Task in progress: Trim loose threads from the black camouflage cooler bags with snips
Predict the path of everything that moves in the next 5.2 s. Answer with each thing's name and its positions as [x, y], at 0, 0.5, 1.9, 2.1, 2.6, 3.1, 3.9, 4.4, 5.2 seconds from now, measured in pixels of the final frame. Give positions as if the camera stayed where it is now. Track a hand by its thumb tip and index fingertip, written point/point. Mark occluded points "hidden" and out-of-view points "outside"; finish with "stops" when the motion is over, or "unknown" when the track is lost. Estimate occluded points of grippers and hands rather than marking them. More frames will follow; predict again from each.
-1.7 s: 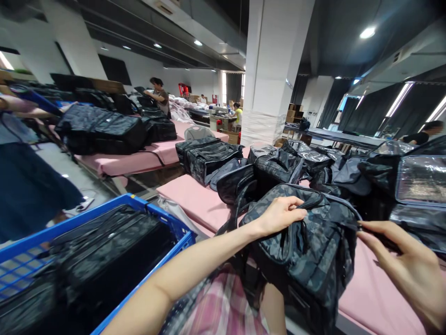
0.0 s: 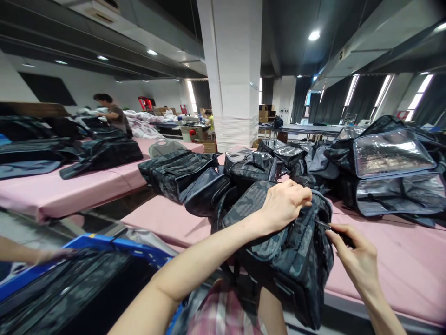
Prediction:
small black thread snips: [338, 234] [345, 226] [326, 215] [329, 215] [331, 220] [330, 220] [329, 218] [331, 221] [320, 219]
left hand: [310, 201]/[307, 203] [304, 192]/[299, 195] [276, 212]/[278, 195] [271, 212]/[280, 201] [305, 208]/[304, 212] [306, 200]/[301, 204] [300, 212]/[299, 217] [303, 217]/[298, 220] [301, 208]/[299, 211]
right hand: [329, 231]/[329, 230] [334, 223]/[336, 219] [315, 213]/[318, 208] [321, 213]/[322, 209] [322, 216]/[324, 213] [324, 218]/[324, 215] [322, 215]/[323, 214] [323, 217]/[324, 216] [311, 215]/[313, 214]

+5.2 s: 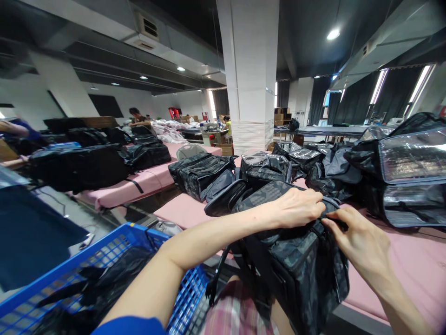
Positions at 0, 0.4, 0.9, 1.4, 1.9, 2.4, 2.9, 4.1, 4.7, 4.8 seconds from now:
black camouflage cooler bag: [294, 253] [294, 254] [293, 254] [292, 248] [293, 247] [293, 249] [286, 247] [282, 244] [276, 235] [276, 234]
small black thread snips: [336, 221] [341, 225] [330, 217] [340, 207] [327, 233] [331, 231] [352, 227] [348, 236] [303, 232] [296, 225]
left hand: [315, 209]/[313, 212] [301, 225]/[294, 203] [275, 216]/[280, 212] [277, 218]/[284, 209] [287, 220]/[298, 216] [284, 219]/[296, 214] [252, 212]/[266, 209] [258, 213]/[272, 210] [234, 195]/[242, 191] [234, 196]/[242, 191]
right hand: [326, 216]/[329, 217] [334, 219]/[336, 220] [326, 215]/[326, 211] [334, 209]/[338, 199] [320, 228]/[322, 222] [327, 229]/[328, 228] [345, 227]/[347, 223] [332, 238]/[331, 235] [287, 231]/[295, 219] [282, 222]/[293, 210]

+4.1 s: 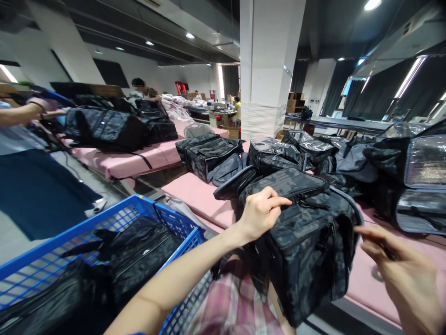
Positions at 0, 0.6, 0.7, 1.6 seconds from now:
black camouflage cooler bag: [300, 240] [290, 229] [290, 228] [303, 233]
small black thread snips: [380, 244] [320, 229] [314, 221] [309, 235]
left hand: [276, 205]/[290, 203] [248, 183]/[257, 179] [248, 183]/[257, 179] [237, 226]/[239, 222]
right hand: [362, 243]/[355, 238] [303, 226]/[310, 215] [299, 217]/[309, 205] [298, 230]/[295, 230]

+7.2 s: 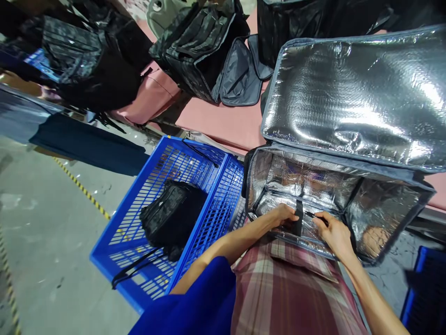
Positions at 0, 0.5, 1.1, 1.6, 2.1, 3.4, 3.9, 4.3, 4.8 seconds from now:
black camouflage cooler bag: [341, 177] [342, 177] [341, 179] [341, 179] [338, 180] [331, 166] [324, 180] [344, 186] [339, 186]
small black thread snips: [317, 218] [318, 214] [315, 219] [317, 219] [316, 227] [385, 268] [390, 236] [394, 209] [399, 172]
left hand: [301, 221]/[295, 219] [304, 232]/[296, 221] [300, 228]/[303, 228] [303, 230]/[305, 229] [297, 231]/[300, 229] [266, 225]/[268, 215] [245, 215]/[245, 211] [266, 164]/[266, 155] [316, 142]/[317, 146]
right hand: [314, 218]/[313, 217] [316, 215]/[316, 214] [314, 219]/[314, 217] [316, 218]/[316, 218] [315, 227]/[314, 225] [363, 259]/[369, 269] unknown

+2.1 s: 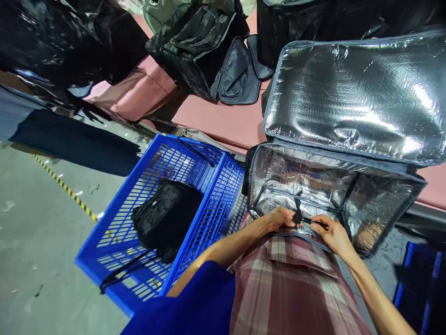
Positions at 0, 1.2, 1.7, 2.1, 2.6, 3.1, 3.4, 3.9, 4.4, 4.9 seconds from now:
black camouflage cooler bag: [337, 177] [330, 164] [324, 176] [344, 181] [338, 182] [338, 182] [337, 182] [338, 180] stops
small black thread snips: [315, 223] [381, 260] [385, 229] [389, 203] [394, 168] [357, 146] [357, 147] [361, 150] [342, 157] [341, 155]
left hand: [296, 227]/[300, 225] [267, 221]/[269, 212] [246, 211]/[246, 208] [268, 160]/[268, 152] [316, 139]/[317, 143] [329, 154]/[317, 147] [326, 153]/[319, 151] [325, 159]/[328, 160] [325, 161]/[325, 162] [325, 161]/[325, 162]
right hand: [314, 223]/[313, 222] [360, 251]/[365, 261] unknown

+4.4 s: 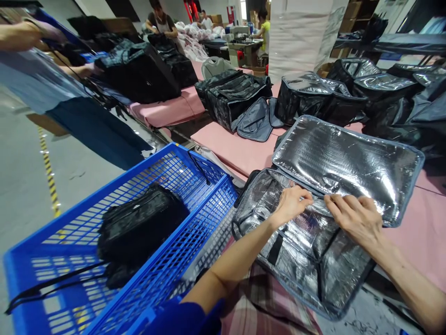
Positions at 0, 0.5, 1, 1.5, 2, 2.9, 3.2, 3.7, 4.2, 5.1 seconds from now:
small black thread snips: [325, 199] [323, 197] [322, 195] [321, 193] [319, 191] [318, 189] [366, 197] [335, 200] [332, 199] [329, 193]
left hand: [312, 200]/[312, 201] [312, 200]/[311, 201] [314, 200]/[312, 200] [309, 195]/[303, 196] [307, 186]/[307, 188] [304, 180]/[311, 185] [321, 198]/[320, 193] [326, 195]/[317, 192] [325, 195]/[324, 197] [316, 188]/[318, 193]
right hand: [340, 203]/[327, 199] [338, 201]/[328, 197] [329, 198]/[327, 195] [329, 196]/[327, 195] [327, 194]/[326, 191] [325, 190]/[327, 190] [355, 194]/[358, 190] [345, 202]/[339, 199] [339, 199]/[340, 198] [336, 195]/[337, 196]

